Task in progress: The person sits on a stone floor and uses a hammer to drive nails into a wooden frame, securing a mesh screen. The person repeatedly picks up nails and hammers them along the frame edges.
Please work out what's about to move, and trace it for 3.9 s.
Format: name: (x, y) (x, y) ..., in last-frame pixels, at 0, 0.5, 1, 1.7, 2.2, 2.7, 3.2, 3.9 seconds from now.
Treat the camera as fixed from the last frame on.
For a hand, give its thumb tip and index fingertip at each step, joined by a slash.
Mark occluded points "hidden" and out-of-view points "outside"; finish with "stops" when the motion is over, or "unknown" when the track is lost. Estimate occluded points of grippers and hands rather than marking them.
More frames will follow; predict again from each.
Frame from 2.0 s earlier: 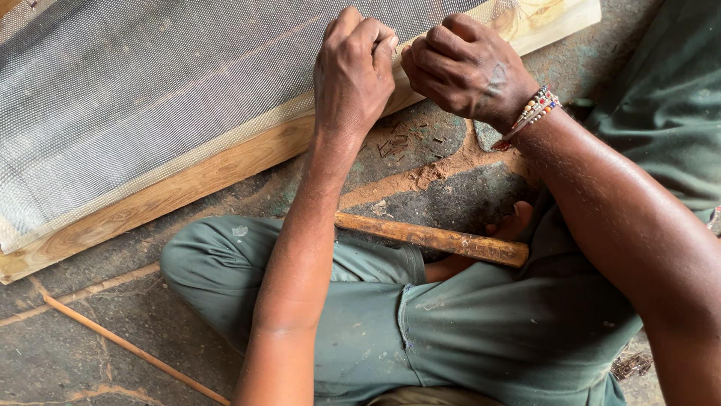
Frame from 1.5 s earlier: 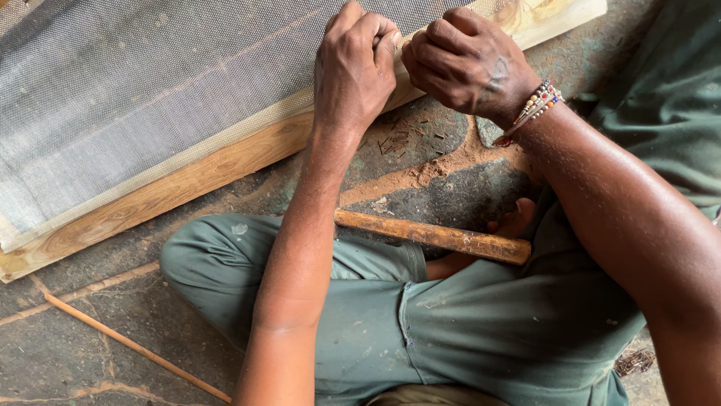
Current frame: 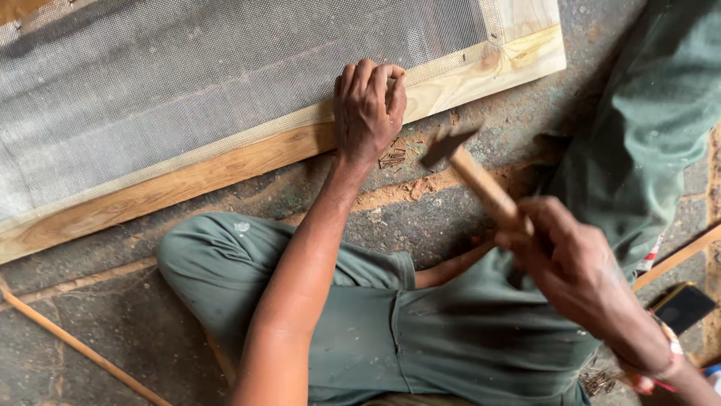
wooden-handled hammer: (487, 192) (457, 107) (472, 89) (464, 98) (469, 100) (469, 100) (476, 109) (474, 118)
left hand: (400, 78)/(392, 78) (401, 77)/(389, 74) (392, 78)/(389, 70) (382, 79)/(383, 58) (381, 81)/(383, 56) (380, 84)/(379, 54) (376, 88)/(377, 59) (401, 145)/(408, 147)
right hand: (502, 234)/(512, 215) (467, 138)/(471, 94) (475, 131)/(481, 89) (480, 123)/(473, 80) (482, 120)/(484, 80) (483, 123)/(479, 84) (479, 132)/(466, 96) (474, 136)/(477, 99)

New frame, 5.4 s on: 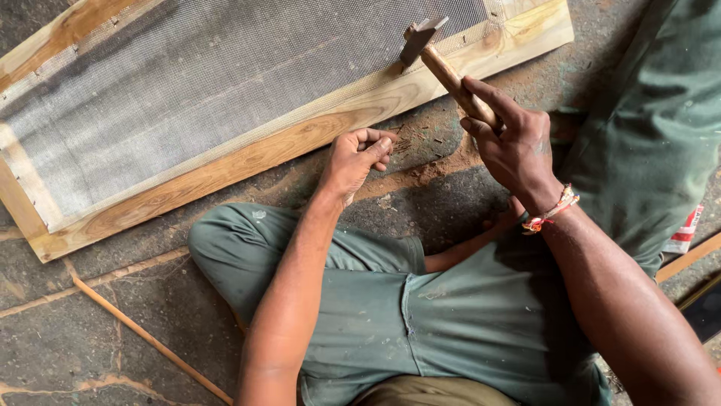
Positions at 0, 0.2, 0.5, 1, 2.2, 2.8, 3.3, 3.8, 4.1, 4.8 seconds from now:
wooden-handled hammer: (466, 98) (465, 98) (469, 101) (470, 97) (461, 95) (461, 95) (458, 97) (409, 66) (402, 51) (409, 43)
left hand: (389, 143)/(392, 140) (389, 143)/(389, 143) (362, 113)/(359, 116) (391, 153)/(388, 141) (332, 83)/(328, 74) (337, 81)/(330, 69) (337, 80)/(324, 66) (335, 86)/(312, 66) (336, 82)/(311, 63) (341, 85)/(332, 93)
right hand: (463, 120)/(469, 78) (462, 121)/(468, 80) (466, 123)/(472, 81) (467, 122)/(474, 79) (462, 123)/(470, 79) (462, 124)/(471, 81) (459, 124)/(466, 80) (413, 68)/(397, 46) (410, 53)/(391, 38) (421, 51)/(434, 55)

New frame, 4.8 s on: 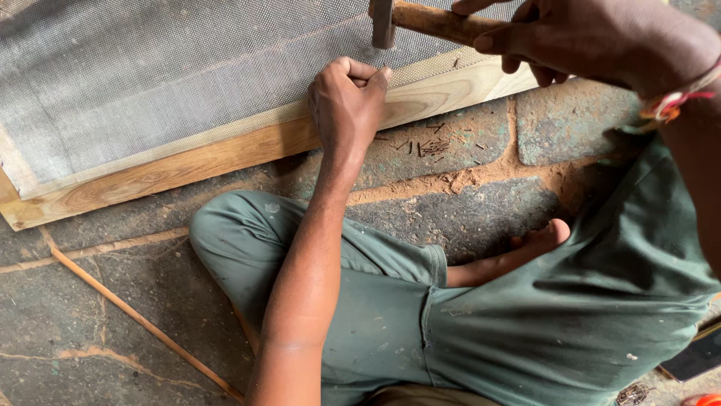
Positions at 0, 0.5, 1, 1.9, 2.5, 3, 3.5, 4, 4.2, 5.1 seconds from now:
wooden-handled hammer: (473, 30) (485, 18) (497, 28) (485, 50) (488, 33) (476, 97) (465, 90) (470, 100) (481, 65) (466, 102)
small metal nail: (386, 71) (387, 70) (387, 67) (389, 74) (390, 73) (390, 79) (390, 78) (388, 82) (397, 81) (397, 81)
left hand: (384, 72)/(373, 80) (387, 72)/(374, 82) (386, 73)/(378, 67) (389, 76)/(383, 83) (389, 78)/(382, 86) (388, 82)/(380, 83) (388, 80)/(381, 83) (382, 84)/(379, 85) (350, 69)/(340, 57) (344, 70)/(334, 56)
right hand: (489, 41)/(499, 46) (509, 26)/(519, 38) (506, 44)/(504, 31) (485, 60)/(483, 40) (500, 30)/(485, 18) (478, 116)/(476, 72) (467, 113)/(461, 77) (472, 118)/(466, 80) (480, 105)/(479, 66) (478, 113)/(474, 79)

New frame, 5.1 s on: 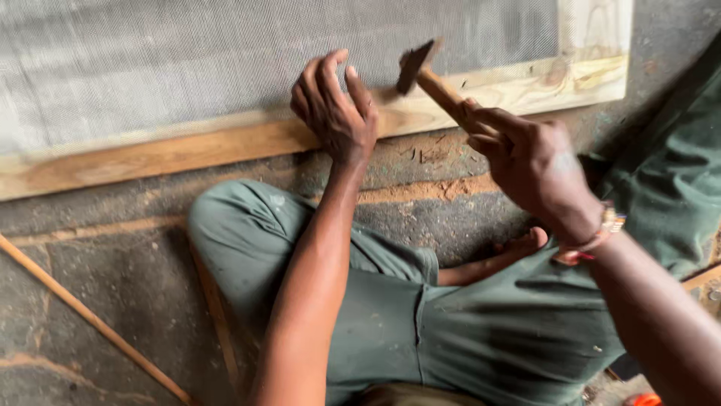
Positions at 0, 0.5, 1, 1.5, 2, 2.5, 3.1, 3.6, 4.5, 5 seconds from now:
wooden-handled hammer: (467, 116) (470, 121) (468, 125) (471, 128) (556, 108) (556, 117) (548, 119) (549, 121) (524, 114) (449, 106)
left hand: (349, 71)/(339, 56) (346, 72)/(339, 56) (345, 68)/(338, 52) (345, 70)/(338, 54) (406, 140)/(410, 139) (409, 145)/(411, 147) (419, 147)/(417, 141) (336, 94)/(340, 80) (327, 91)/(323, 84) (331, 95)/(324, 98)
right hand: (478, 128)/(478, 96) (479, 137)/(476, 104) (480, 145)/(467, 114) (479, 148)/(465, 121) (543, 118)/(571, 80) (545, 116)/(570, 83) (539, 121)/(563, 83) (542, 126)/(563, 88) (516, 134)/(534, 98) (452, 125)/(446, 83)

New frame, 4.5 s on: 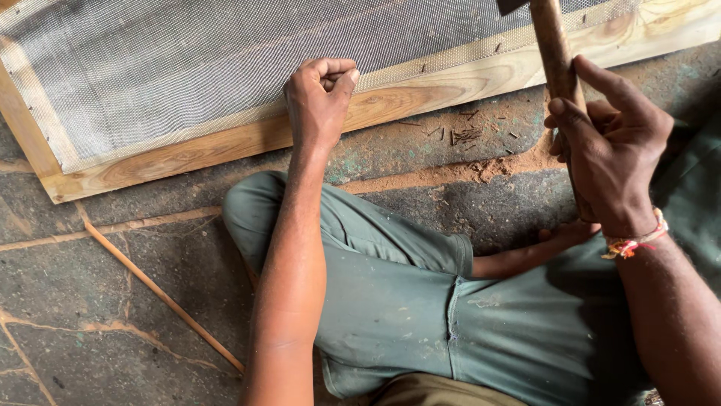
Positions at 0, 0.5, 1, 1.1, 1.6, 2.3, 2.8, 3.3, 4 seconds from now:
wooden-handled hammer: (564, 81) (470, 78) (452, 58) (450, 50) (460, 78) (430, 111) (428, 101) (415, 110) (426, 87)
small metal nail: (355, 71) (360, 75) (356, 80) (360, 77) (362, 79) (362, 85) (365, 75) hidden hidden
left hand: (355, 75)/(351, 68) (359, 79)/(353, 82) (357, 81)/(351, 88) (357, 83)/(352, 89) (358, 84)/(355, 84) (358, 86)/(353, 86) (357, 89)/(356, 86) (287, 57)/(269, 41) (289, 46)/(261, 38)
right hand: (554, 104)/(576, 61) (473, 99)/(468, 54) (458, 53)/(428, 36) (457, 54)/(430, 39) (467, 90)/(457, 59) (439, 131)/(432, 100) (434, 131)/(422, 94) (428, 129)/(419, 103) (430, 125)/(424, 95)

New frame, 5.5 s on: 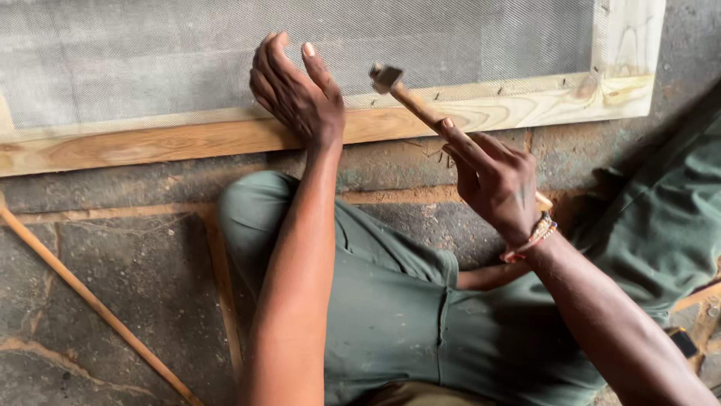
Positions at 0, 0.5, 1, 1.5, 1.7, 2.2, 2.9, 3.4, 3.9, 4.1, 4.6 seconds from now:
wooden-handled hammer: (444, 126) (402, 222) (480, 253) (480, 253) (478, 254) (466, 254) (463, 252) (469, 242) (463, 80) (469, 73) (488, 69)
small metal nail: hidden hidden hidden hidden hidden (509, 161) (346, 67) (347, 78) (361, 94) (364, 93) (360, 85)
left hand: (309, 38)/(281, 25) (369, 44)/(352, 30) (514, 147)/(520, 142) (496, 149)/(515, 142) (491, 148)/(520, 145) (500, 156)/(506, 153) (345, 67)/(338, 49) (346, 74)/(333, 45) (355, 81)/(333, 46) (354, 80)/(333, 45) (355, 83)/(353, 83)
right hand: (455, 147)/(445, 122) (430, 250)/(407, 214) (465, 266)/(469, 215) (469, 274)/(474, 223) (467, 273)/(472, 221) (454, 276)/(458, 224) (450, 274)/(455, 221) (470, 267)/(464, 209) (477, 81)/(453, 51) (478, 72)/(455, 55) (499, 77)/(486, 47)

